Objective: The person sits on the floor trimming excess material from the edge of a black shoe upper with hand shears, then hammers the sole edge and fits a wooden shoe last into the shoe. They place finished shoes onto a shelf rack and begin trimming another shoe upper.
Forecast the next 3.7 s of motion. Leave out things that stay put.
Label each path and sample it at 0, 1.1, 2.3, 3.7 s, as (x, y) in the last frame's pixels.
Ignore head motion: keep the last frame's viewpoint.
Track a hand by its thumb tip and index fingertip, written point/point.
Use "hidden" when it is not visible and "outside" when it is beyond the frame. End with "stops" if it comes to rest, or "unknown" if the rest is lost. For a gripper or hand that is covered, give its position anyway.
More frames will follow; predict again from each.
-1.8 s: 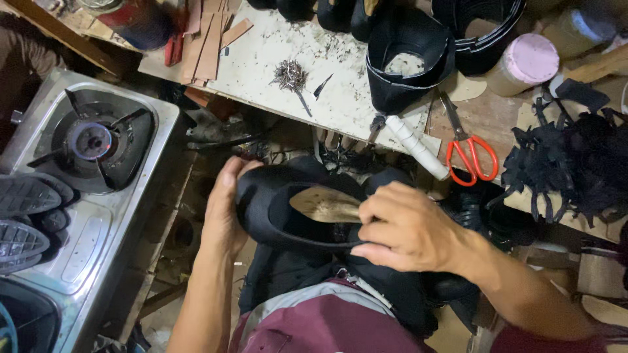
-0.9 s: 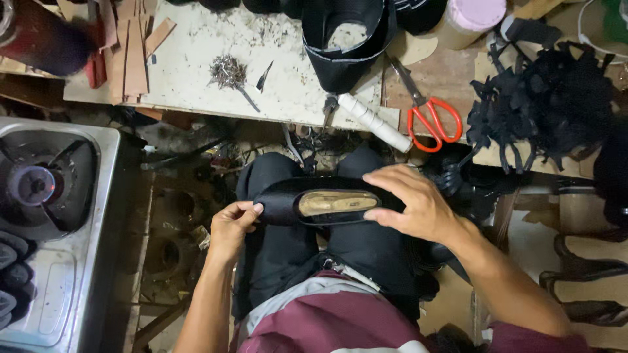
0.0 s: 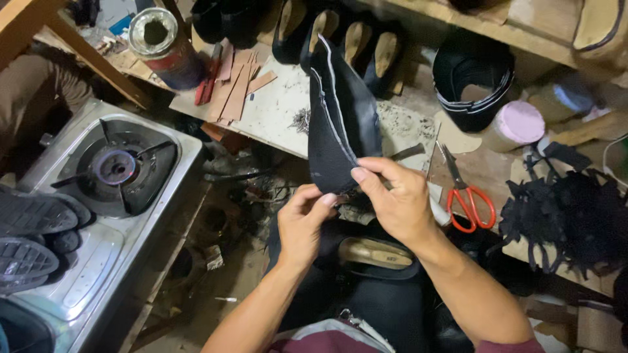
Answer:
black shoe upper: (329, 142) (341, 147) (378, 130) (310, 137)
black shoe upper: (355, 113) (446, 128) (471, 143) (440, 122)
left hand: (330, 198)/(329, 190) (331, 176)/(329, 172) (387, 184)/(389, 167) (315, 214)/(312, 202)
right hand: (355, 172)/(357, 161) (459, 166)/(467, 144) (546, 191)/(543, 168) (448, 172)/(456, 166)

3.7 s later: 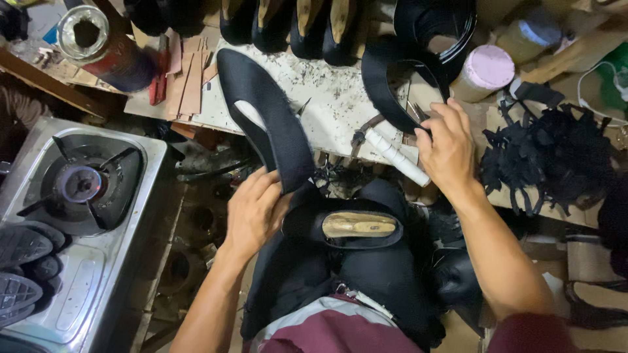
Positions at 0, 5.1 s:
left hand: (287, 198)/(281, 186) outside

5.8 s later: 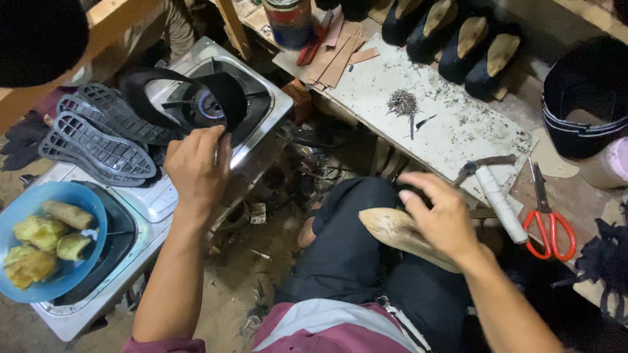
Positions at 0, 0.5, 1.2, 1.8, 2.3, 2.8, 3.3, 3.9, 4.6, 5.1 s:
wooden shoe last: (410, 235) (410, 235) (410, 235) (413, 235) (410, 247) (404, 247) (406, 246) (394, 266) (393, 267) (421, 247)
black shoe upper: (41, 41) (41, 41) outside hidden hidden hidden hidden hidden hidden hidden
black shoe upper: (186, 100) (367, 176) (417, 206) (423, 212) (416, 236) (413, 233) (412, 235) (416, 248) (422, 249) (425, 238)
left hand: (228, 136)/(223, 128) (344, 229)/(347, 214) outside/(77, 2) (371, 197)/(375, 190) (359, 219)/(359, 219) (360, 214)/(357, 212) (358, 212)/(355, 213) (347, 228)/(346, 226) (346, 221)/(344, 221) (369, 228)/(367, 227)
right hand: (406, 194)/(406, 177) (356, 230)/(346, 196) (434, 262)/(447, 247) (483, 283)/(495, 270) (480, 277)/(491, 253) (471, 276)/(481, 258) (470, 274)/(478, 254) (479, 286)/(483, 267) (492, 308)/(498, 282) (494, 271)/(510, 261)

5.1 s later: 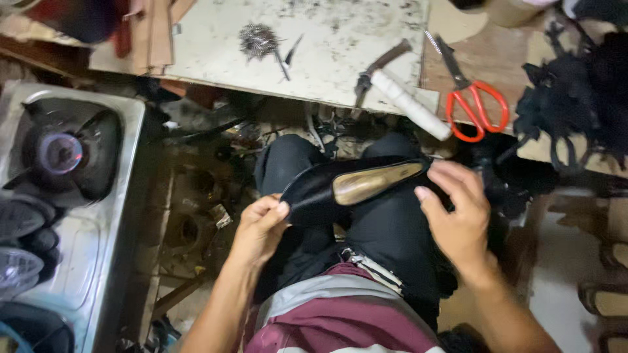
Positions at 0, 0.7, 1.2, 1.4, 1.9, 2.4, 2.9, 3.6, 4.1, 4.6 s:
wooden shoe last: (365, 183) (340, 217) (306, 246) (305, 243) (314, 238) (324, 235) (354, 247) (345, 244) (345, 247) (338, 251)
black shoe upper: (345, 186) (340, 217) (314, 237) (312, 236) (321, 232) (334, 226) (358, 220) (356, 219) (352, 231) (344, 228)
lasting pliers with white-wrapped handles: hidden hidden hidden hidden (444, 204) (446, 248) (391, 244) (376, 222) (376, 232) (374, 233)
left hand: (282, 207)/(280, 207) (323, 251)/(312, 213) (298, 209)/(304, 199) (292, 205)/(297, 198) (306, 197)/(309, 186) (327, 200)/(327, 184) (358, 224)/(362, 202) (355, 223)/(363, 192) (351, 214)/(358, 203) (338, 224)/(345, 201)
right hand: (416, 194)/(425, 177) (345, 236)/(349, 215) (347, 245)/(352, 225) (360, 266)/(367, 248) (453, 212)/(465, 183) (457, 278)/(437, 183) (387, 244)/(383, 248) (373, 231)/(380, 227) (372, 244)/(379, 246) (371, 247)/(373, 254)

